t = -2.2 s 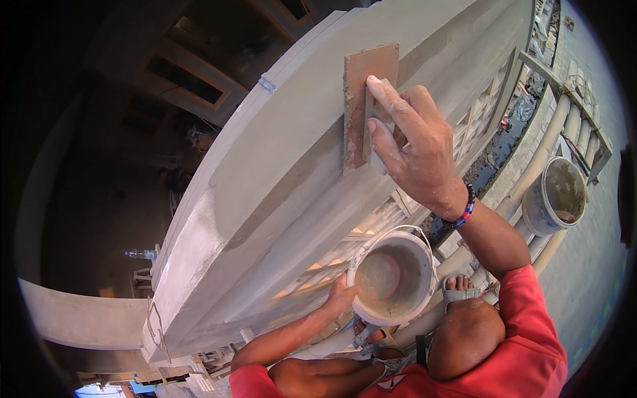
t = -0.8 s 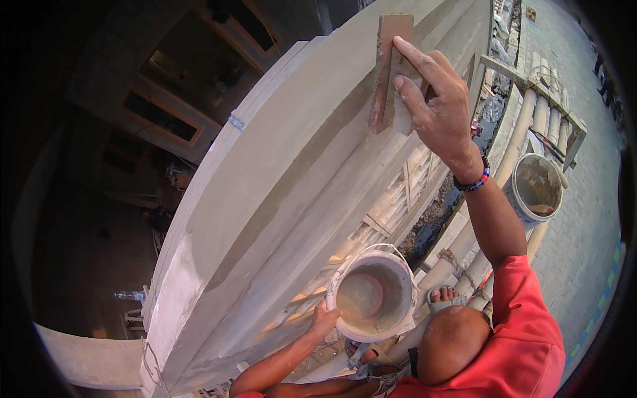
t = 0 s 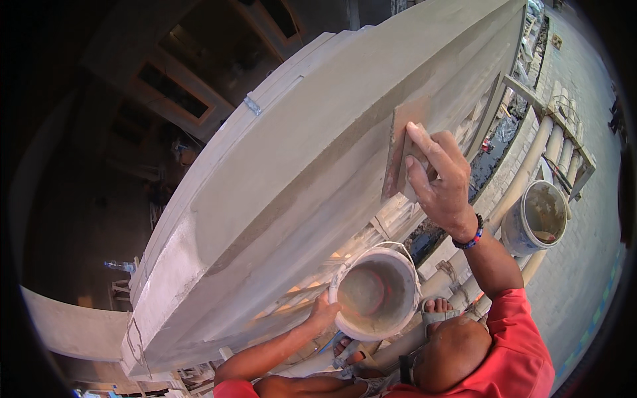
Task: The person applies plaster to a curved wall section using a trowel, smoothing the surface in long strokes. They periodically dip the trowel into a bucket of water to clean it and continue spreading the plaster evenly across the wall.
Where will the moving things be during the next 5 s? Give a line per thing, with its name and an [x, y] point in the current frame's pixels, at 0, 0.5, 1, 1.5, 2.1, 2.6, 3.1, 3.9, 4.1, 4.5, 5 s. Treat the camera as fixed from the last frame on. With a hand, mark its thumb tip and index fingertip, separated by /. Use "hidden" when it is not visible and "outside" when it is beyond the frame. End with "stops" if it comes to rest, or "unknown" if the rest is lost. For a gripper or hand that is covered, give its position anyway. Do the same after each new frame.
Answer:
rectangular plastering trowel: [405, 149] [462, 165] [424, 84] [498, 41] [391, 138] [352, 190] [360, 211] [406, 94] [494, 38] [371, 130] [378, 117]
pinkish-white plaster bucket: [374, 294] [379, 293] [387, 289] [385, 287] [386, 289] [385, 291] [381, 292] [379, 292] [382, 289] [382, 292] [374, 295]
left hand: [342, 306]/[340, 292] [348, 302]/[349, 289] [354, 297]/[357, 281] [352, 296]/[352, 282] [351, 299]/[352, 286] [352, 299]/[353, 286] [348, 299]/[349, 286] [348, 301]/[347, 288] [348, 298]/[349, 286] [348, 301]/[348, 285] [341, 302]/[341, 292]
right hand: [413, 161]/[411, 124] [470, 155]/[457, 115] [422, 64]/[383, 66] [489, 25]/[463, 24] [403, 146]/[394, 109] [369, 201]/[349, 168] [379, 225]/[359, 198] [396, 83]/[378, 82] [480, 15]/[459, 14] [382, 148]/[375, 97] [387, 142]/[388, 92]

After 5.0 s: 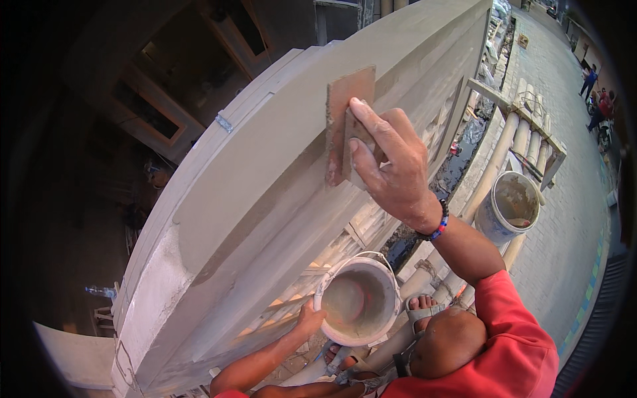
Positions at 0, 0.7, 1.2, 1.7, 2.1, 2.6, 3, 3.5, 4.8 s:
rectangular plastering trowel: [348, 125] [402, 74] [402, 75] [432, 55] [452, 71] [445, 126] [492, 146] [500, 200] hidden
pinkish-white plaster bucket: [357, 300] [369, 293] [373, 290] [374, 294] [368, 299] [372, 293] [378, 286] [367, 286] hidden
left hand: [325, 311]/[324, 301] [325, 312]/[326, 295] [316, 316]/[317, 298] [314, 328]/[313, 312] [314, 334]/[309, 323] [317, 328]/[311, 312] [344, 326]/[326, 318] [348, 332]/[333, 324] unknown
right hand: [358, 148]/[357, 102] [412, 78]/[409, 50] [410, 83]/[410, 56] [440, 50]/[440, 32] [460, 71]/[462, 55] [456, 120]/[452, 103] [498, 153]/[497, 129] [508, 194]/[497, 182] unknown

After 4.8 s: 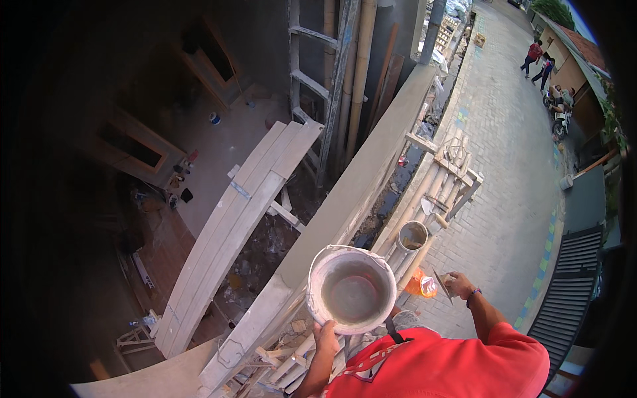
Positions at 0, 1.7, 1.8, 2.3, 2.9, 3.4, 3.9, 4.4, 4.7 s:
rectangular plastering trowel: [444, 287] [442, 300] [442, 295] [446, 299] [452, 293] [460, 297] [442, 264] [461, 282] [466, 295]
pinkish-white plaster bucket: [351, 290] [269, 358] [269, 358] [246, 335] [240, 326] stops
left hand: [334, 321]/[323, 310] [291, 381]/[278, 383] [291, 381]/[280, 381] [264, 359]/[262, 358] [258, 343]/[261, 341] [298, 344]/[303, 347] [339, 325]/[336, 327] [392, 259]/[385, 257] [418, 231]/[410, 227]
right hand: [444, 284]/[445, 276] [441, 295]/[438, 296] [441, 289]/[441, 287] [445, 300]/[444, 296] [454, 297]/[452, 291] [461, 299]/[460, 296] [445, 264]/[443, 266] [464, 280]/[462, 286] [470, 292]/[468, 298]

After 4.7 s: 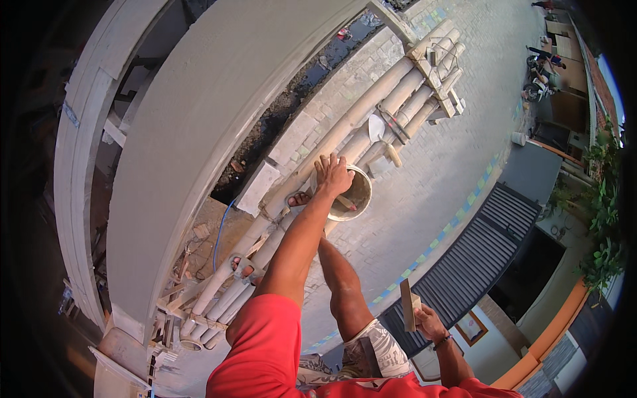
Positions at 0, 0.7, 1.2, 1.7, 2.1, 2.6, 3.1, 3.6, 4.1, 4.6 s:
rectangular plastering trowel: [409, 305] [391, 203] [383, 195] [427, 213] [397, 260] [312, 288] [334, 319] [329, 321] [355, 347] outside
pinkish-white plaster bucket: [121, 358] [121, 358] [121, 358] [121, 358] [124, 361] [136, 374] [135, 380] stops
blue-white water bucket with brush: [346, 192] [348, 191] [346, 198] [385, 241] [337, 279] [277, 298] [288, 304] [287, 311] [311, 324] hidden
left hand: [354, 173]/[340, 159] [371, 179]/[374, 176] [311, 205]/[299, 191] [152, 363]/[159, 350] [148, 365]/[149, 355] [146, 372]/[148, 365] [148, 380]/[154, 372] [118, 310]/[110, 308] [120, 308]/[122, 303] [122, 306]/[128, 303]
right hand: [417, 309]/[410, 307] [401, 212]/[392, 199] [383, 210]/[380, 198] [404, 238]/[406, 208] [327, 263]/[327, 234] [284, 290]/[285, 264] [347, 337]/[335, 309] [340, 333]/[332, 316] [365, 357]/[356, 345] outside

